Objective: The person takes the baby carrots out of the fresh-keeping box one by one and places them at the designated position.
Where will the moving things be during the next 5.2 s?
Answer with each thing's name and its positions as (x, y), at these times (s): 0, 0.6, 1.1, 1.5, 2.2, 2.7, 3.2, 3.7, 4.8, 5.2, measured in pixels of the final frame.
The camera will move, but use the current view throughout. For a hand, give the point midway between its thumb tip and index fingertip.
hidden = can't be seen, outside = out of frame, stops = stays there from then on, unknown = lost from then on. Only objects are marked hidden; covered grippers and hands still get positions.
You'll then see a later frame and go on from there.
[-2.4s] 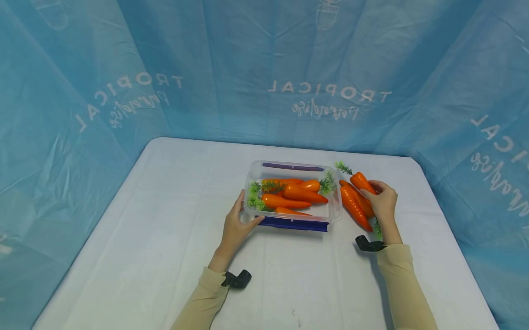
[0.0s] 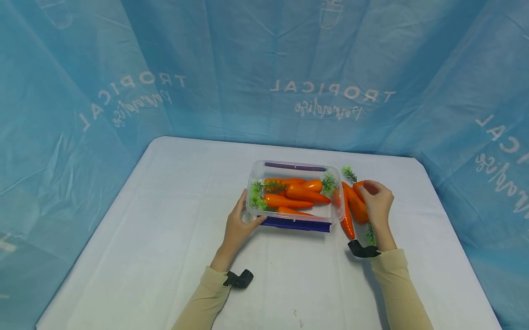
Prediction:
right hand: (354, 182) (344, 179) (334, 177) (324, 177) (310, 178) (304, 182) (300, 187) (298, 191) (298, 194) (297, 190)

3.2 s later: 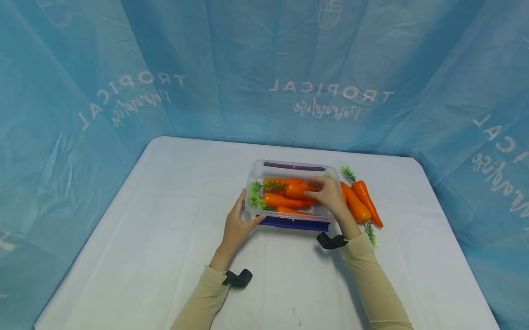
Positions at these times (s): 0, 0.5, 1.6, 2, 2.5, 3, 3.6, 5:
orange carrot with green leaves: (304, 193) (304, 193) (305, 195) (304, 190) (304, 185) (311, 179) (334, 176) (373, 183)
right hand: (299, 187) (297, 191) (296, 194) (296, 190) (298, 184) (305, 178) (329, 174) (366, 182)

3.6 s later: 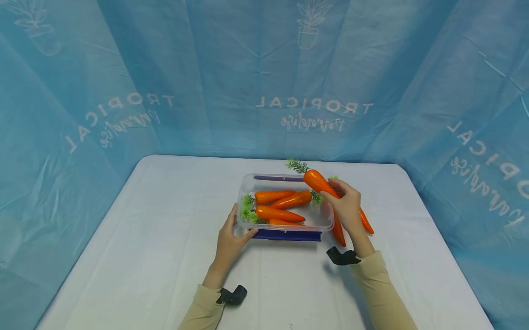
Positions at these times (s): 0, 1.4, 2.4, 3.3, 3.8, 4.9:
orange carrot with green leaves: (322, 186) (360, 191) (367, 203) (367, 207) stops
right hand: (318, 185) (354, 190) (361, 200) (363, 203) (358, 196) (322, 186)

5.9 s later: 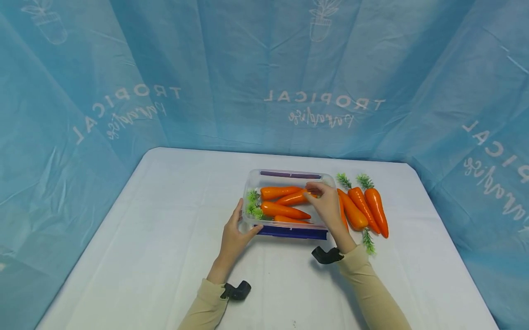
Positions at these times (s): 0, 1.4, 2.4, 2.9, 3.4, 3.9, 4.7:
orange carrot with green leaves: (284, 211) (284, 211) (284, 210) (283, 210) (284, 206) (289, 200) (304, 189)
right hand: (299, 188) (283, 206) (286, 211) (285, 210) (286, 205) (293, 201) (308, 191)

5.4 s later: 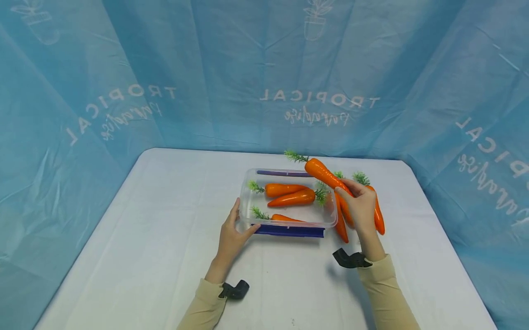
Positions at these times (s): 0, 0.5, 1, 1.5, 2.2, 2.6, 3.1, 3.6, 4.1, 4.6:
orange carrot with green leaves: (327, 177) (347, 178) (362, 179) (376, 184) (386, 192) (386, 196) (384, 200) (382, 202) stops
right hand: (331, 182) (350, 182) (364, 185) (377, 190) (387, 198) (387, 201) (384, 205) (380, 207) (382, 203) (373, 193)

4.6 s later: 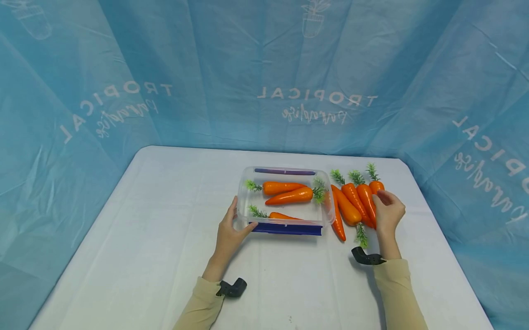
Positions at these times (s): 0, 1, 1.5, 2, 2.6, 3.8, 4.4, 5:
orange carrot with green leaves: (291, 197) (291, 197) (291, 197) (291, 197) (290, 197) (286, 200) (281, 197) (282, 188)
right hand: (370, 191) (330, 181) (313, 179) (301, 179) (296, 187) (292, 199) (288, 196) (289, 189)

